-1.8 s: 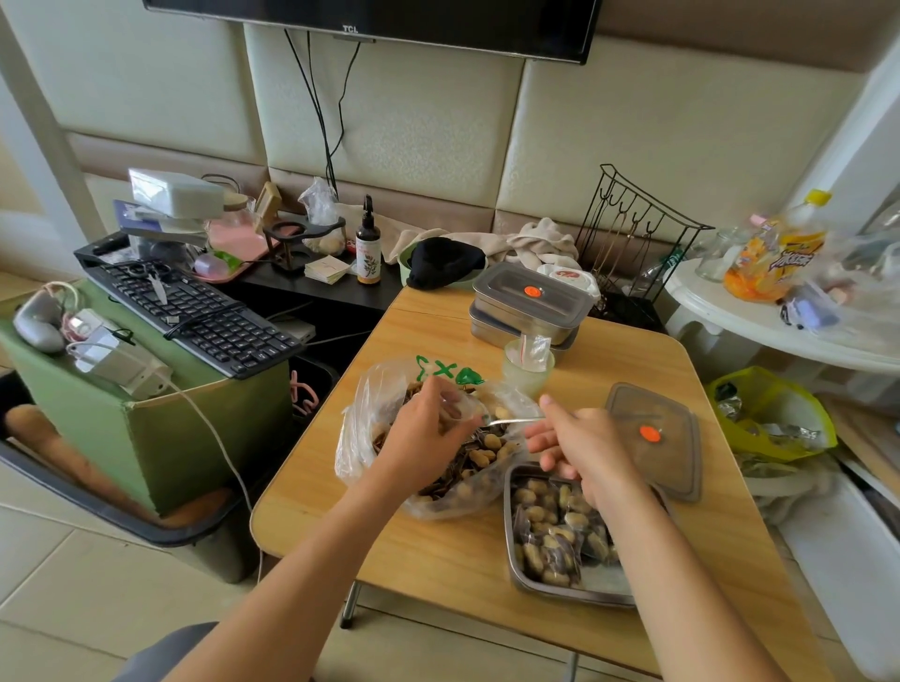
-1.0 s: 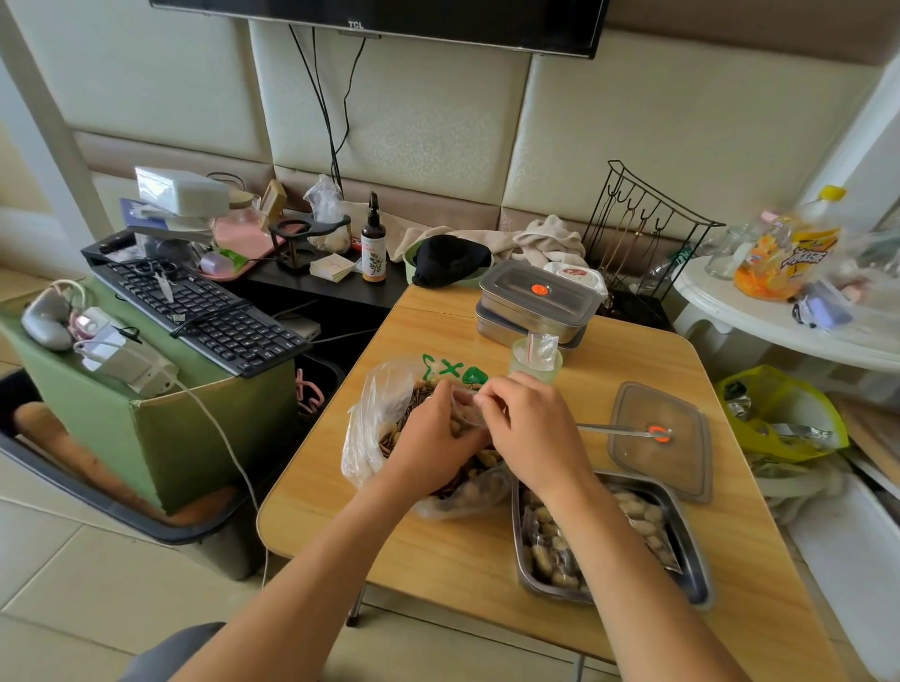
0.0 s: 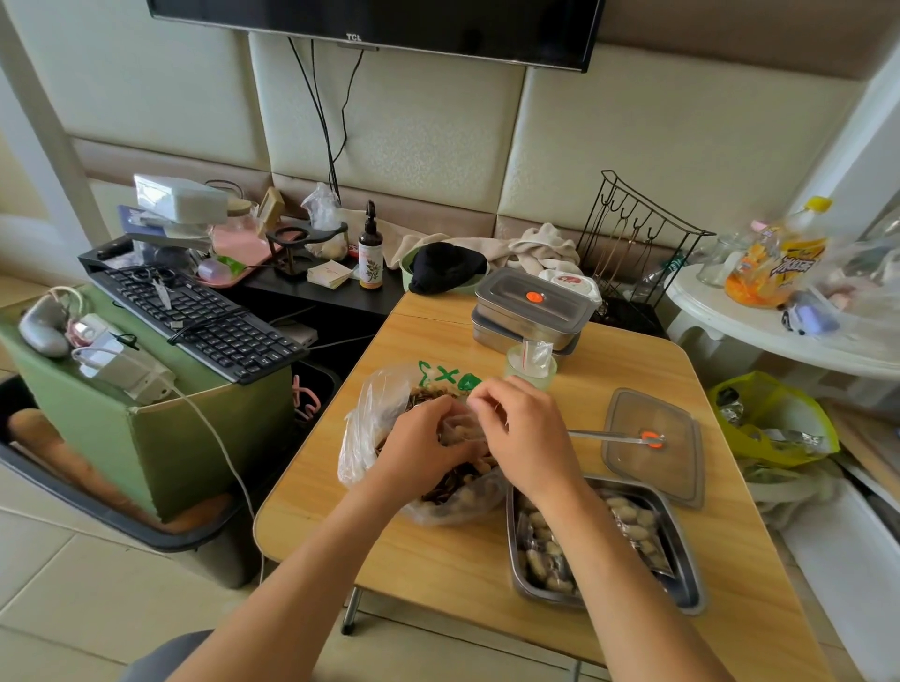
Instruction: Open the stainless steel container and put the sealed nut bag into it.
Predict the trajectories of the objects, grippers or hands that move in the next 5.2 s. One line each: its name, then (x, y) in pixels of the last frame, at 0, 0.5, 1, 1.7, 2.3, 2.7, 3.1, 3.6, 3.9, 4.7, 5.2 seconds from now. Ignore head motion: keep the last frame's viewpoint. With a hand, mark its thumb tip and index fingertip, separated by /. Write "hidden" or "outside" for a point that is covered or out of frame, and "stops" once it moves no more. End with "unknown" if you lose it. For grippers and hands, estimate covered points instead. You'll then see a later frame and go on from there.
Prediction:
small clear zip bag of nuts: (461, 426) (459, 421) (471, 430) (472, 426) (475, 424) (475, 426) (474, 425) (473, 425) (473, 425) (475, 428) (481, 431)
left hand: (486, 442)/(470, 421) (473, 435)/(460, 429) (467, 403)/(480, 419) (473, 403)/(473, 419) (471, 390)/(476, 403) (472, 391)/(476, 407) (468, 389)/(474, 406) (468, 393)/(476, 408) (469, 392)/(476, 405) (474, 396)/(477, 407) (482, 404)/(482, 412)
right hand: (475, 397)/(474, 408) (467, 418)/(469, 425) (475, 402)/(476, 413) (486, 408)/(490, 416) (486, 398)/(499, 411) (483, 399)/(499, 409) (483, 399)/(498, 409) (481, 400)/(498, 412) (480, 398)/(493, 410) (484, 400)/(492, 408) (491, 406)/(500, 410)

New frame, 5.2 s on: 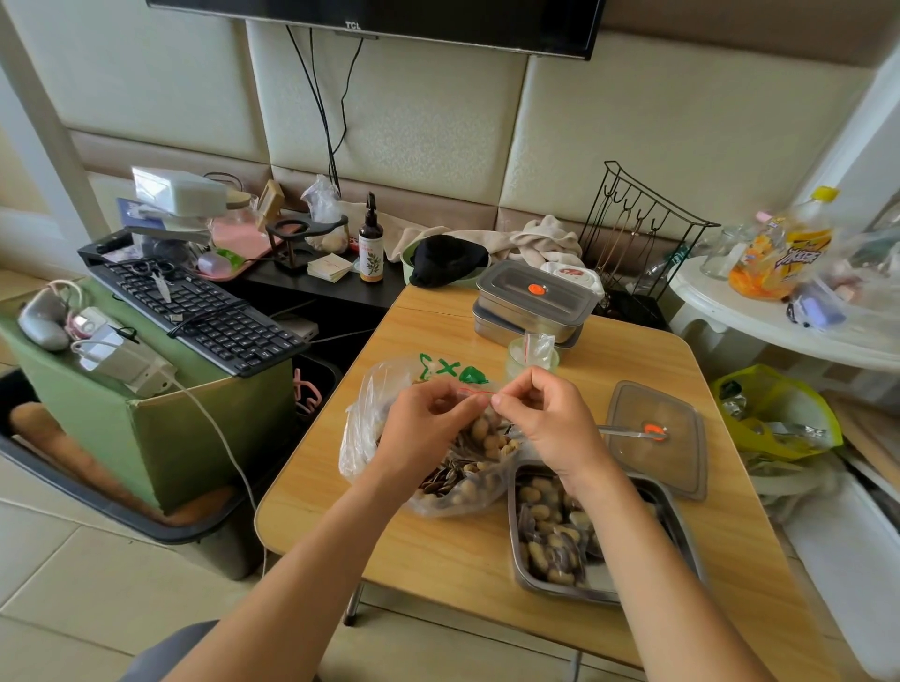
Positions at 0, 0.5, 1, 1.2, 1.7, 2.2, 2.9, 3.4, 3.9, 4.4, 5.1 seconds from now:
small clear zip bag of nuts: (482, 423) (480, 422) (479, 409) (479, 411) (475, 419) (478, 409) (474, 404) (470, 416) (469, 416) (468, 415) (535, 434)
left hand: (484, 396)/(484, 404) (474, 395)/(477, 401) (473, 380)/(479, 386) (479, 385)/(485, 390) (474, 392)/(469, 400) (466, 381)/(467, 393) (476, 383)/(480, 385) (473, 390)/(476, 393) (466, 388)/(471, 393) (463, 388)/(462, 401) (547, 454)/(536, 399)
right hand: (493, 399)/(502, 403) (484, 396)/(495, 383) (494, 383)/(490, 392) (493, 384)/(489, 392) (485, 390)/(487, 398) (503, 381)/(498, 391) (495, 381)/(491, 387) (484, 389)/(482, 394) (486, 392)/(485, 395) (485, 391)/(490, 401) (554, 408)/(534, 409)

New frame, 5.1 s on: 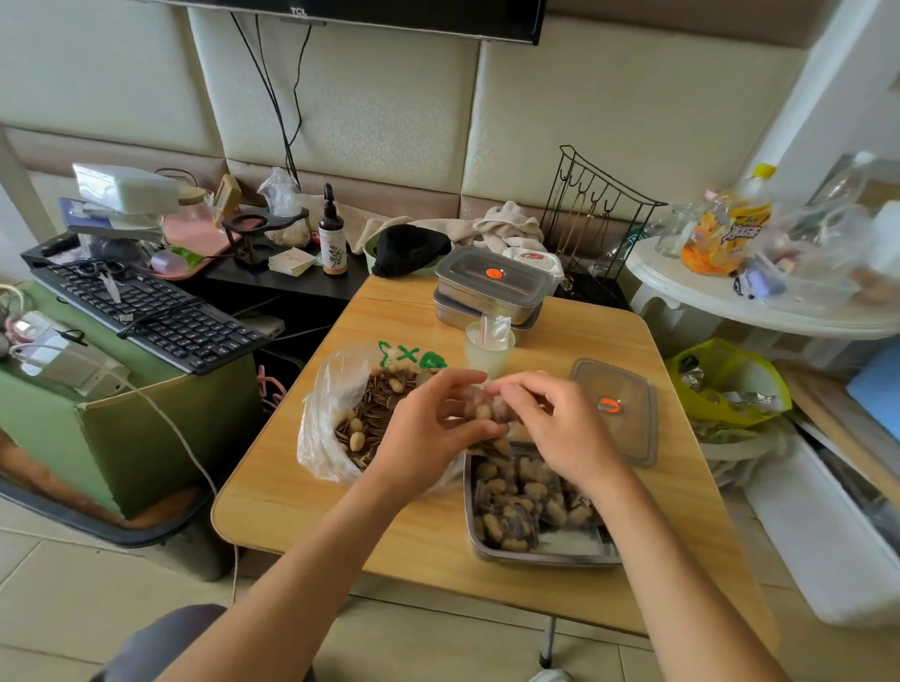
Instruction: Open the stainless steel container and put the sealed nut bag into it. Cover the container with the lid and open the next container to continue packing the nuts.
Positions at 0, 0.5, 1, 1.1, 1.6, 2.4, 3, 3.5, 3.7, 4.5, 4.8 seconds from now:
small clear zip bag of nuts: (485, 411) (570, 480) (564, 508) (564, 509) (579, 511) hidden hidden hidden hidden hidden hidden
stainless steel container with nut bags: (541, 506) (541, 506) (541, 506) (541, 506) (541, 506) (549, 530) stops
grey lid with orange valve: (613, 408) (613, 408) (613, 408) (613, 408) (610, 408) (592, 478) (549, 491) (545, 492) stops
left hand: (498, 429)/(487, 377) (559, 446)/(551, 458) (550, 483)/(548, 478) (551, 483)/(548, 478) (551, 482)/(549, 480) (488, 408)/(509, 405) (505, 428)/(507, 431) (500, 420)/(500, 425) (498, 420)/(493, 436) (547, 449)/(504, 433) (545, 449)/(504, 432)
right hand: (503, 384)/(484, 386) (561, 505)/(557, 465) (575, 541)/(572, 491) (570, 537)/(565, 486) (646, 433)/(663, 461) (633, 418)/(624, 425) (589, 426)/(580, 435) (583, 430)/(580, 443) (582, 422)/(591, 457) (582, 427)/(599, 443) (581, 427)/(597, 442)

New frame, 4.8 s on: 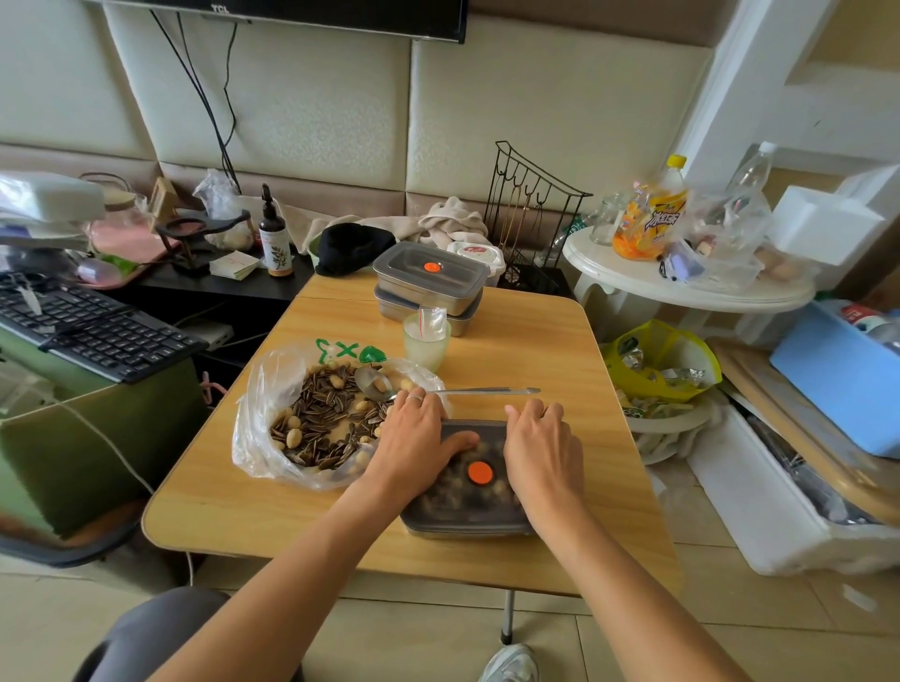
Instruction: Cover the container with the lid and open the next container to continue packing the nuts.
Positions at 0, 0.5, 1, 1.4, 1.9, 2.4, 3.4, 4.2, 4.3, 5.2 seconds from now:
stainless steel container with nut bags: (478, 506) (495, 508) (558, 426) (552, 392) stops
grey lid with orange valve: (480, 475) (497, 486) (556, 401) (554, 370) (555, 363) (555, 363) (555, 363) (555, 363) (555, 363) hidden
empty stainless steel container: (429, 290) (429, 290) (429, 290) (429, 290) (427, 287) (424, 289) (479, 499) (475, 505) (476, 505) (468, 473)
grey lid with orange valve: (432, 269) (432, 269) (432, 269) (432, 269) (430, 265) (423, 258) (482, 473) (482, 463) (483, 462) (548, 359)
left hand: (477, 430)/(440, 418) (447, 403)/(450, 412) (445, 412)/(460, 414) (440, 402)/(457, 408) (430, 393)/(446, 398) (347, 311)/(348, 311) (458, 548)/(419, 398) (451, 540)/(411, 385) (449, 543)/(406, 384) (421, 546)/(414, 387)
right hand: (511, 407)/(529, 421) (506, 441)/(511, 449) (611, 408)/(600, 417) (600, 380)/(590, 390) (465, 281)/(468, 309) (482, 291)/(475, 292) (522, 416)/(532, 432) (525, 397)/(541, 404) (529, 399)/(537, 410) (537, 400)/(533, 381)

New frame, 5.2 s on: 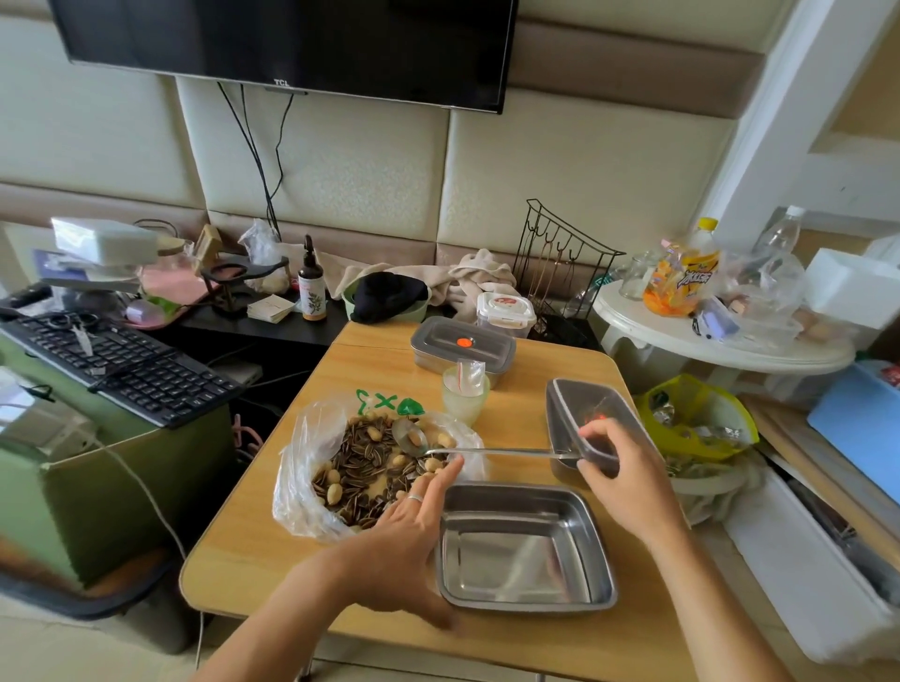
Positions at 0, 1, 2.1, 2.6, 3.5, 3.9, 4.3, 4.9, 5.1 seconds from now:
small empty clear zip bag: (471, 378) (467, 371) (390, 433) (400, 442) (400, 445) (405, 458) (402, 468) (403, 456) (404, 457)
left hand: (469, 625)/(462, 448) (413, 440)/(428, 430) (372, 417)/(376, 429) (402, 418)/(399, 435) (397, 437)/(402, 443) stops
right hand: (582, 463)/(578, 443) (490, 377)/(472, 361) (413, 424)/(409, 437) (408, 427)/(404, 433) (406, 441)/(401, 443) (411, 441)/(405, 450) (414, 439)/(410, 449) stops

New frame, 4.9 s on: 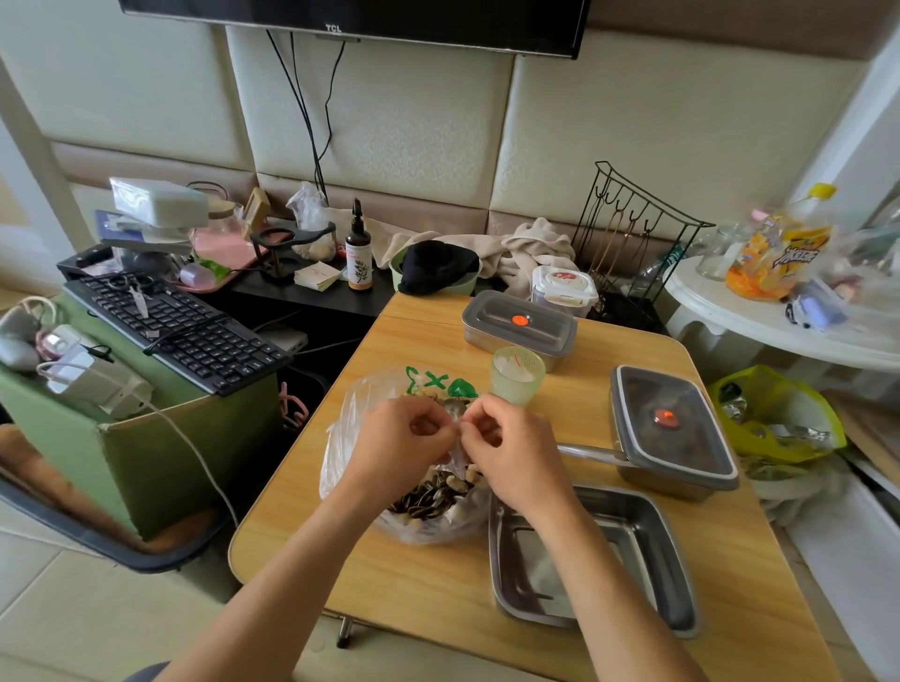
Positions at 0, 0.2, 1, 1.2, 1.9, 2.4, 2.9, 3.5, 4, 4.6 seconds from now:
small empty clear zip bag: (457, 444) (458, 445) (452, 442) (456, 445) (457, 446) (464, 435) (460, 422) (461, 430) (464, 429) (411, 423)
long metal spoon: (568, 450) (568, 450) (568, 450) (568, 450) (568, 450) (568, 450) (568, 450) (568, 450) (568, 450) (532, 445)
left hand: (450, 428)/(452, 435) (453, 431)/(455, 437) (480, 470)/(459, 389) (483, 482)/(460, 406) (477, 461)/(454, 434) (478, 456)/(473, 400) (423, 422)/(441, 402) (479, 450)/(464, 408) (471, 453)/(463, 420) (395, 421)/(402, 403)
right hand: (462, 422)/(463, 433) (465, 425)/(468, 434) (467, 429)/(469, 424) (462, 425)/(462, 422) (447, 433)/(486, 473) (456, 432)/(446, 439) (473, 418)/(469, 417) (448, 426)/(451, 422) (449, 416)/(447, 434) (533, 448)/(530, 419)

